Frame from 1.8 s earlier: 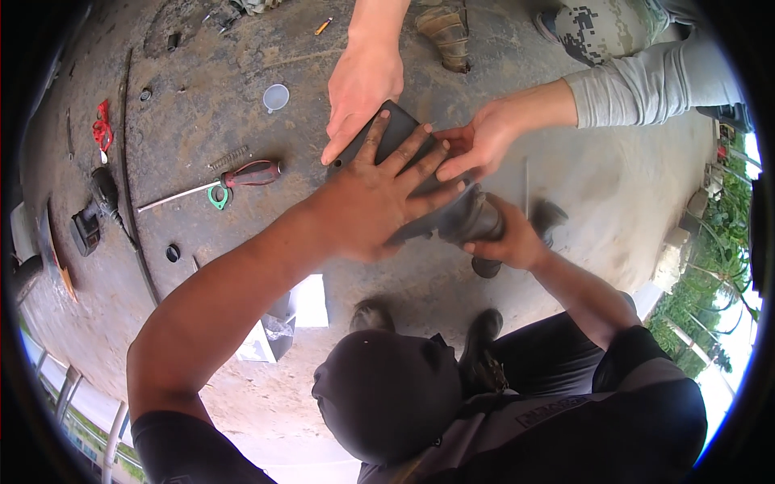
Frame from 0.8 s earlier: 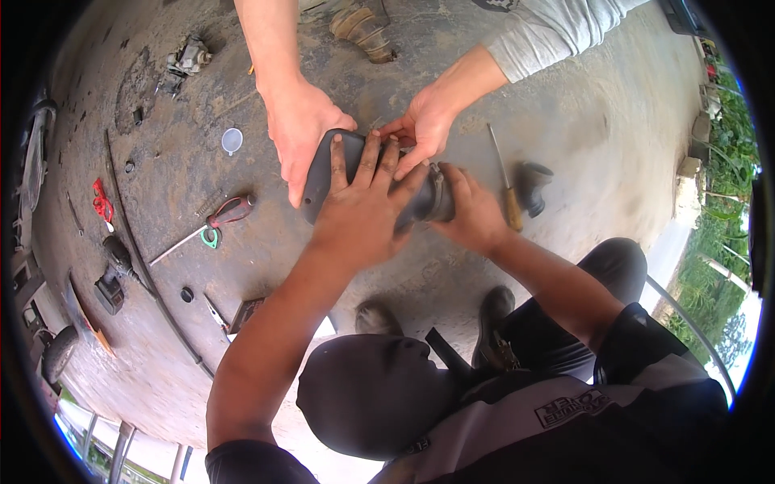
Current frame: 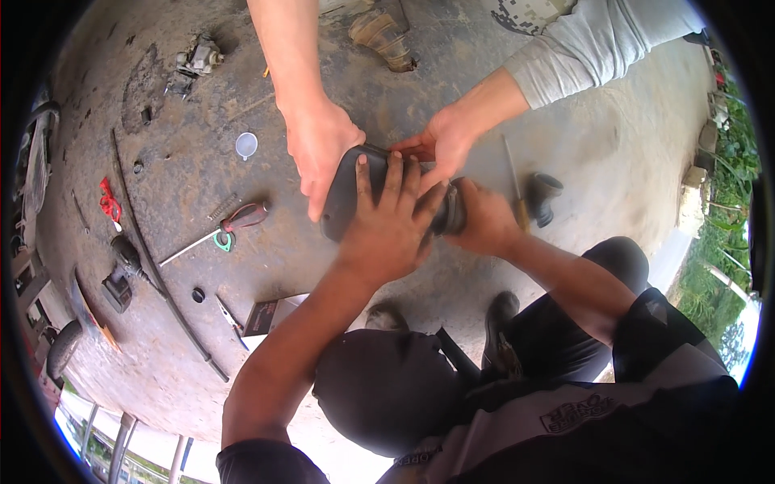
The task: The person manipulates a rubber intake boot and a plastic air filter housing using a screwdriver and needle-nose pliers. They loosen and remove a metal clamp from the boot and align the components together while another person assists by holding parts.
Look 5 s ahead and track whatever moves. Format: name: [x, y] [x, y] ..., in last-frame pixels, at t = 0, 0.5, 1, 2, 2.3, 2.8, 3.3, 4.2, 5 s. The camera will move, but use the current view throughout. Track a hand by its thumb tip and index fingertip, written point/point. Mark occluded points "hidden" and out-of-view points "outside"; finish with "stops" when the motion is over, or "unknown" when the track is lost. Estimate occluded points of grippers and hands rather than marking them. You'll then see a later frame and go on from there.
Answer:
black plastic air filter housing: [379, 197] [383, 199] [380, 203] [377, 194] [374, 197] [370, 195] [368, 202] [364, 193] [366, 222]
ribbed rubber intake boot: [458, 209] [466, 211] [461, 214] [462, 205] [461, 211] [452, 212] [448, 215] [455, 192] [446, 217]
left hand: [427, 239]/[441, 185] [429, 233]/[441, 180] [384, 264]/[432, 204] [391, 254]/[426, 187] [386, 257]/[422, 189] [380, 255]/[418, 188] [386, 259]/[423, 192] [392, 246]/[413, 169] [383, 270]/[378, 172]
right hand: [446, 230]/[455, 190] [447, 236]/[453, 191] [448, 242]/[462, 183] [447, 230]/[457, 188] [448, 232]/[442, 212] [449, 247]/[456, 222] [460, 243]/[460, 213] [457, 205]/[439, 201] [472, 240]/[449, 192]

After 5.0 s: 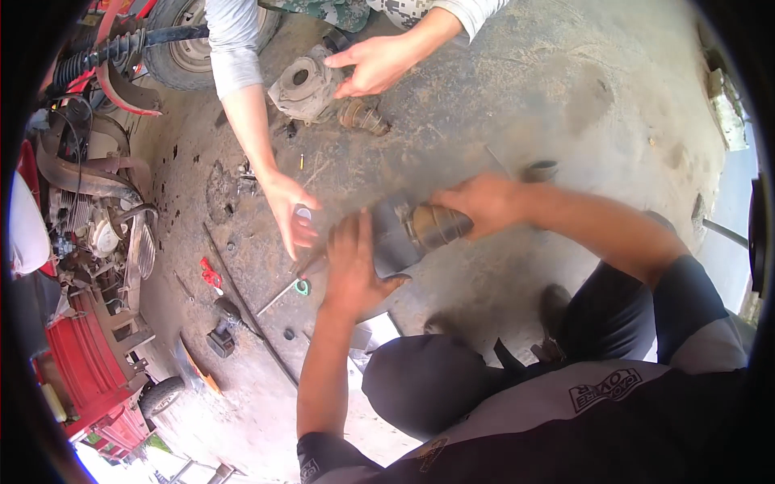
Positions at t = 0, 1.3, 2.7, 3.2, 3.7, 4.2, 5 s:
black plastic air filter housing: [375, 242] [393, 251] [415, 281] [412, 273] [379, 270] [368, 273] [356, 269]
ribbed rubber intake boot: [440, 225] [458, 215] [440, 212] [439, 203] [361, 188] [350, 190] [343, 182]
yellow-handled screwdriver: [505, 171] [505, 171] hidden hidden [518, 186] [496, 184] [490, 251]
left hand: [405, 277]/[367, 207] [437, 261]/[410, 219] [432, 279]/[375, 215] [425, 270]/[382, 217] [376, 267]/[332, 224] [374, 259]/[319, 224] [361, 268]/[303, 216]
right hand: [469, 237]/[435, 206] [463, 186]/[463, 186] [449, 165]/[454, 164] [465, 138]/[464, 142] [530, 217]/[530, 201] [532, 211]/[533, 189] [518, 252]/[516, 234]

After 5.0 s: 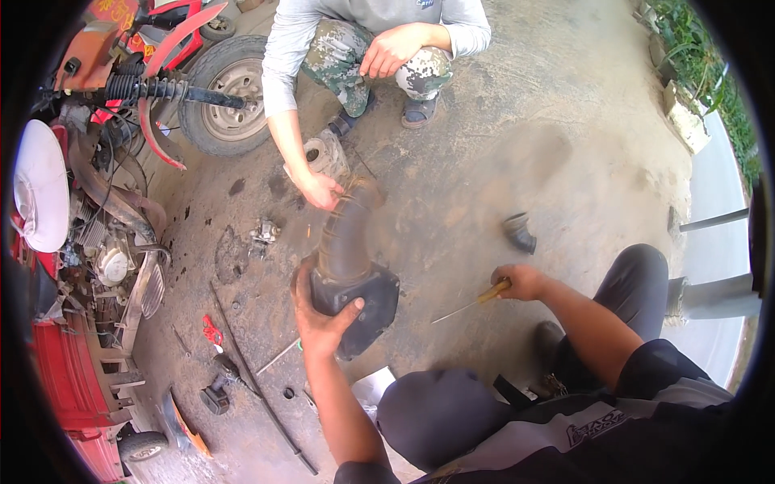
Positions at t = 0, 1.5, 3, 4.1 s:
black plastic air filter housing: [358, 305] [383, 331] [367, 306] [365, 293]
ribbed rubber intake boot: [349, 231] [420, 280] [381, 240] [400, 363]
yellow-handled screwdriver: [476, 302] [473, 308] [439, 272] [444, 281]
left hand: [363, 303]/[314, 260] [405, 339]/[372, 282] [390, 280]/[352, 255] [397, 342]/[352, 297]
right hand: [502, 298]/[497, 283] [456, 284]/[425, 242] [490, 287]/[487, 271] [495, 279]/[490, 266]

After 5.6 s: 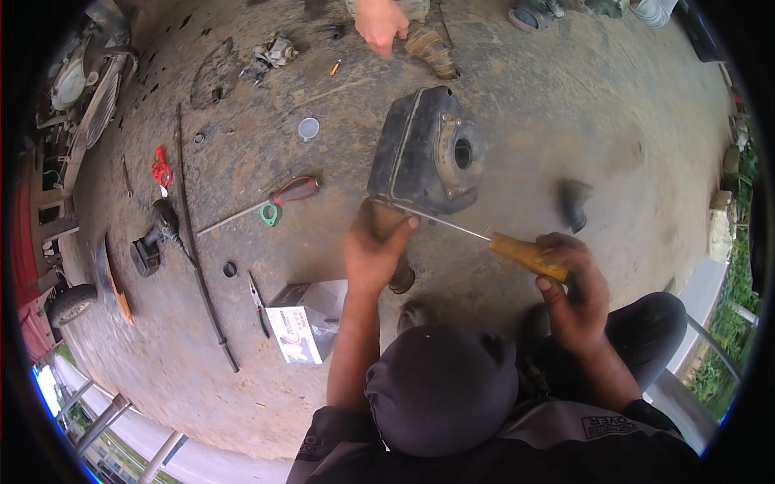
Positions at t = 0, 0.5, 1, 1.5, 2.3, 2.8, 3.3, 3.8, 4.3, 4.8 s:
yellow-handled screwdriver: [483, 237] [478, 242] [495, 231] [499, 231] [498, 225] [493, 225] [490, 228] [485, 223] [480, 223] [473, 220]
left hand: [414, 220]/[384, 200] [415, 219]/[385, 201] [422, 223]/[381, 198] [426, 222]/[379, 195] [425, 223]/[380, 192] [422, 220]/[377, 191] [419, 222]/[375, 192] [415, 220]/[371, 191] [413, 219]/[369, 194] [406, 225]/[363, 200]
right hand: [539, 281]/[548, 256] [539, 286]/[541, 266] [554, 257]/[563, 227] [558, 254]/[564, 234] [556, 246]/[568, 218] [547, 249]/[560, 224] [546, 243]/[557, 220] [542, 239]/[553, 216] [535, 237]/[548, 215] [513, 245]/[536, 207]

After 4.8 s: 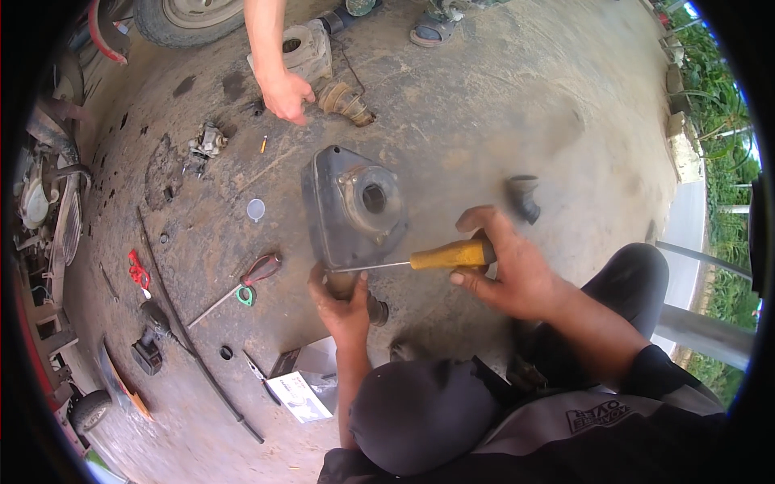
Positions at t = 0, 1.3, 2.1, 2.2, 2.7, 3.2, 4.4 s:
black plastic air filter housing: [355, 207] [371, 191] [375, 191] [374, 191] [374, 192] [375, 192] [384, 190]
ribbed rubber intake boot: [354, 295] [354, 279] [360, 276] [359, 277] [363, 278] [364, 278] [367, 269]
yellow-handled screwdriver: [412, 261] [424, 271] [411, 274] [409, 273] [419, 260] [427, 251] [442, 255]
left hand: [366, 275]/[320, 264] [366, 260]/[322, 242] [374, 259]/[330, 240] [375, 259]/[330, 240] [378, 259]/[334, 239] [379, 260]/[333, 241] [382, 259]/[339, 233]
right hand: [455, 272]/[468, 230] [481, 303]/[468, 278] [467, 304]/[450, 278] [466, 301]/[450, 272] [475, 286]/[479, 252] [478, 269]/[489, 231] [482, 274]/[481, 261]

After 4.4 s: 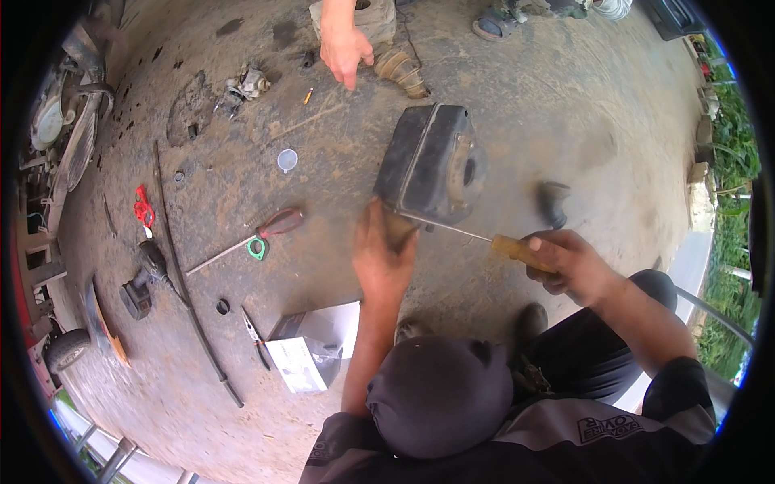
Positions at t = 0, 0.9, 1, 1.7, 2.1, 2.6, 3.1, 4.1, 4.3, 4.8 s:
right hand: [522, 264]/[517, 253] [523, 268]/[520, 242] [523, 269]/[520, 244] [523, 275]/[520, 251] [521, 276]/[522, 246] [522, 267]/[517, 247] [523, 268]/[519, 244] [523, 269]/[521, 229] [520, 274]/[516, 240] [516, 274]/[514, 242]

